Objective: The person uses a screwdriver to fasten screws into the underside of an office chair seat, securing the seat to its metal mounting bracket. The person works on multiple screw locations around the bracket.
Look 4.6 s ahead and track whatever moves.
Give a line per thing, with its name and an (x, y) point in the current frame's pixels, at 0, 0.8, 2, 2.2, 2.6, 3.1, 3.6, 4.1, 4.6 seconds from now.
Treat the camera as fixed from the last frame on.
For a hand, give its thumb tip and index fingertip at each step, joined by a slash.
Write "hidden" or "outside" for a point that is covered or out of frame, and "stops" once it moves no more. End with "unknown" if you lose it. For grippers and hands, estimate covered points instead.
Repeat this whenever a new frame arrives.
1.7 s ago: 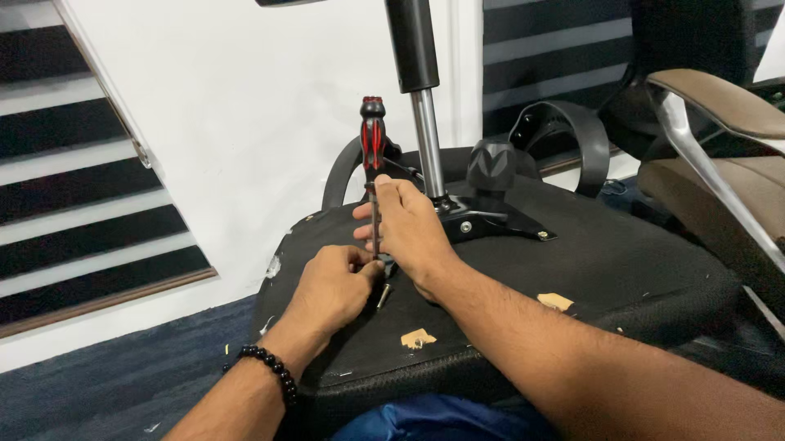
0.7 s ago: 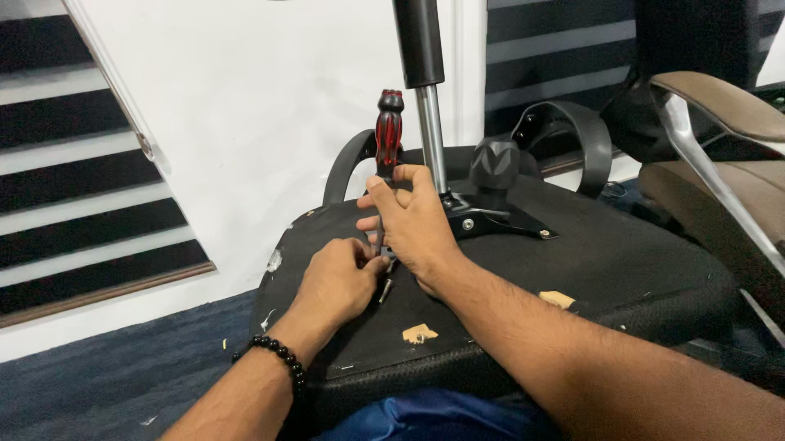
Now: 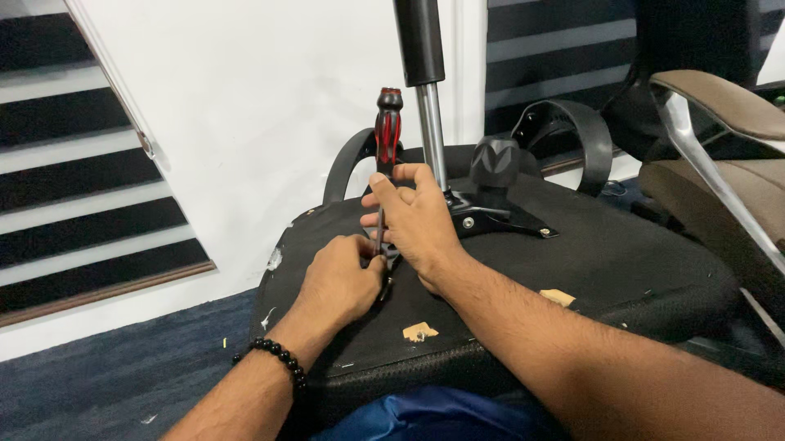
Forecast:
red and black screwdriver: (388, 146) (358, 151) (336, 154) (337, 154) (376, 145) (377, 145) (368, 145) (381, 145) (379, 145)
right hand: (375, 178)/(386, 178) (356, 207)/(365, 211) (350, 215)/(354, 228) (354, 217)/(355, 219) (366, 210)/(382, 208) (370, 206)/(372, 213) (359, 208)/(366, 214) (372, 204)/(375, 210) (373, 199)/(364, 211)

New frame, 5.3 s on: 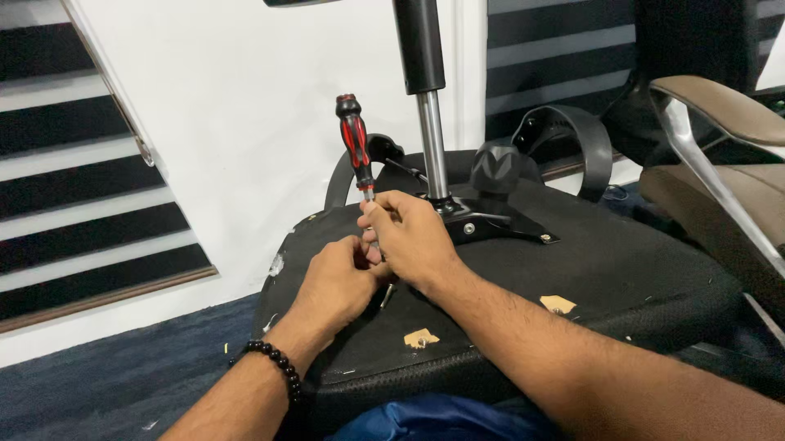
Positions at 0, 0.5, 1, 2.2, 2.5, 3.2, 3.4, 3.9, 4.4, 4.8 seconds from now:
red and black screwdriver: (357, 152) (396, 135) (444, 148) (557, 211) (567, 218) (561, 220) (561, 221) (564, 221) (556, 220) (510, 254)
left hand: (393, 264)/(372, 272) (394, 268)/(381, 277) (412, 277)/(408, 278) (416, 266)/(407, 265) (416, 265)/(405, 264) (415, 265)/(404, 266) stops
right hand: (365, 205)/(363, 216) (385, 191)/(385, 192) (419, 186)/(433, 164) (510, 203)/(523, 226) (519, 209)/(529, 217) (518, 214)/(526, 220) (517, 212)/(525, 218) (517, 213)/(526, 217) (511, 217)/(518, 223) (468, 260)/(470, 250)

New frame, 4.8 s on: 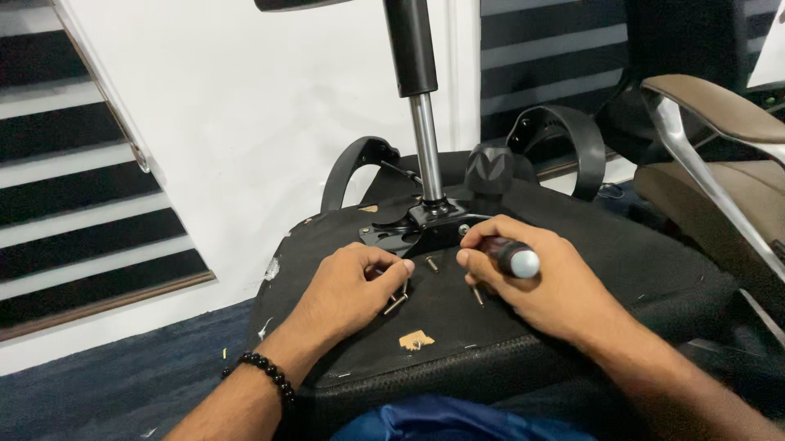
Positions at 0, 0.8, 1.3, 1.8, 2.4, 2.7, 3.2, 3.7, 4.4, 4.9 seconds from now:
red and black screwdriver: (504, 254) (519, 229) (535, 239) (518, 263) (510, 272) (508, 270) (509, 273) (512, 276) stops
left hand: (409, 267)/(396, 271) (398, 260)/(392, 262) (442, 244)/(437, 244) (543, 309)/(495, 292) (551, 310)/(483, 300) (551, 308)/(480, 296) (542, 311)/(477, 294) (548, 316)/(476, 291) (555, 327)/(483, 292) (563, 328)/(489, 300)
right hand: (462, 260)/(465, 250) (519, 218)/(483, 221) (521, 215)/(492, 227) (492, 235)/(487, 245) (494, 234)/(492, 266) (497, 241)/(491, 279) (480, 240)/(481, 276) (485, 246)/(483, 277) (480, 250)/(483, 281) (491, 246)/(487, 281)

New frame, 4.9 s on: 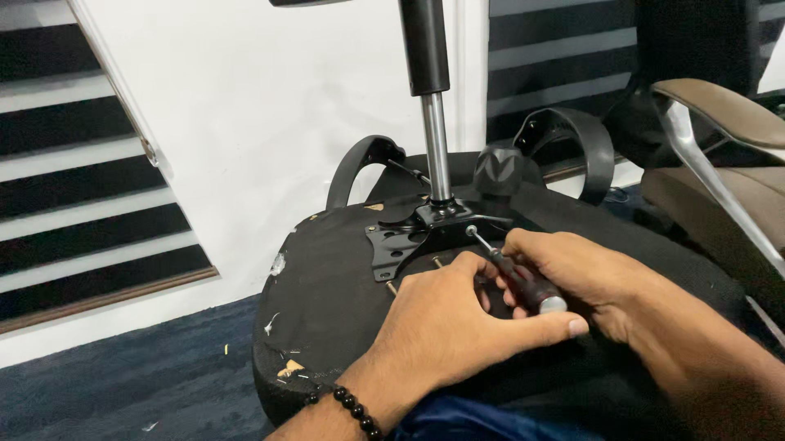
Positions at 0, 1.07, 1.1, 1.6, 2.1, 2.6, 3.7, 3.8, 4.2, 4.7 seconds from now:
red and black screwdriver: (522, 281) (521, 275) (522, 274) (526, 279) (524, 279) (529, 288) (501, 295) (502, 296) (524, 290) (510, 302)
left hand: (579, 329)/(500, 300) (564, 312)/(503, 306) (563, 309)/(503, 301) (564, 323)/(497, 298) (560, 330)/(474, 235) (580, 344)/(516, 280) (497, 240)/(458, 261) (487, 239)/(457, 262) (488, 252)/(458, 244) (533, 285)/(484, 252)
right hand: (502, 246)/(497, 280) (507, 244)/(503, 284) (508, 243)/(504, 281) (499, 246)/(502, 283) (509, 247)/(507, 278) (511, 244)/(496, 268) (483, 252)/(494, 276) (477, 251)/(492, 281) (490, 249)/(487, 266) (481, 251)/(480, 261)

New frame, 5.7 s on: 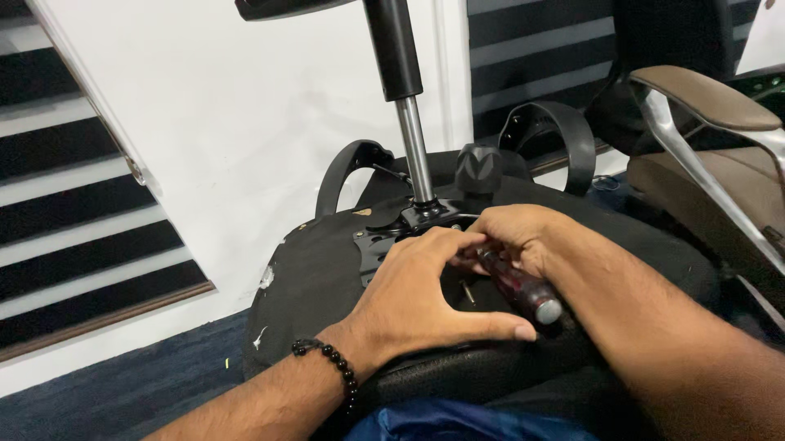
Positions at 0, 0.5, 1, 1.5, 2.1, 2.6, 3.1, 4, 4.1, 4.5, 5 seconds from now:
red and black screwdriver: (515, 282) (517, 295) (502, 293) (503, 289) (492, 287) (481, 287) (486, 292) (489, 294) (489, 293) stops
left hand: (521, 338)/(478, 243) (524, 341)/(490, 281) (522, 346)/(486, 282) (523, 341)/(492, 273) (514, 334)/(486, 265) (521, 332)/(497, 274) (524, 342)/(498, 282) (524, 356)/(501, 280) (525, 350)/(501, 279) (527, 344)/(503, 278) (527, 334)/(499, 271)

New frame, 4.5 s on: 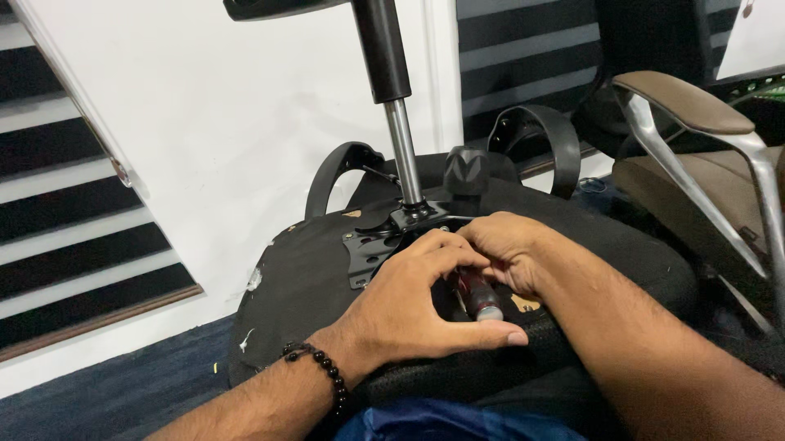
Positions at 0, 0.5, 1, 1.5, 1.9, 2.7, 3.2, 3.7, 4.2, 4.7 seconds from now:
red and black screwdriver: (475, 290) (480, 290) (476, 291) (479, 287) (471, 304) (501, 279) (489, 284) (459, 272) (448, 287) (453, 282)
left hand: (510, 343)/(487, 278) (509, 332)/(484, 271) (506, 335)/(481, 275) (507, 329)/(479, 275) (452, 249)/(441, 243) (477, 279)/(450, 256) (469, 283)/(483, 257) (454, 280)/(462, 242) (468, 287)/(469, 260) (443, 285)/(457, 247)
right hand: (448, 245)/(446, 255) (448, 243)/(443, 251) (448, 246)/(446, 253) (449, 238)/(441, 250) (447, 243)/(448, 251) (447, 243)/(457, 248) (448, 230)/(452, 246) (449, 239)/(453, 246) (455, 229)/(451, 250) (450, 241)/(447, 255)

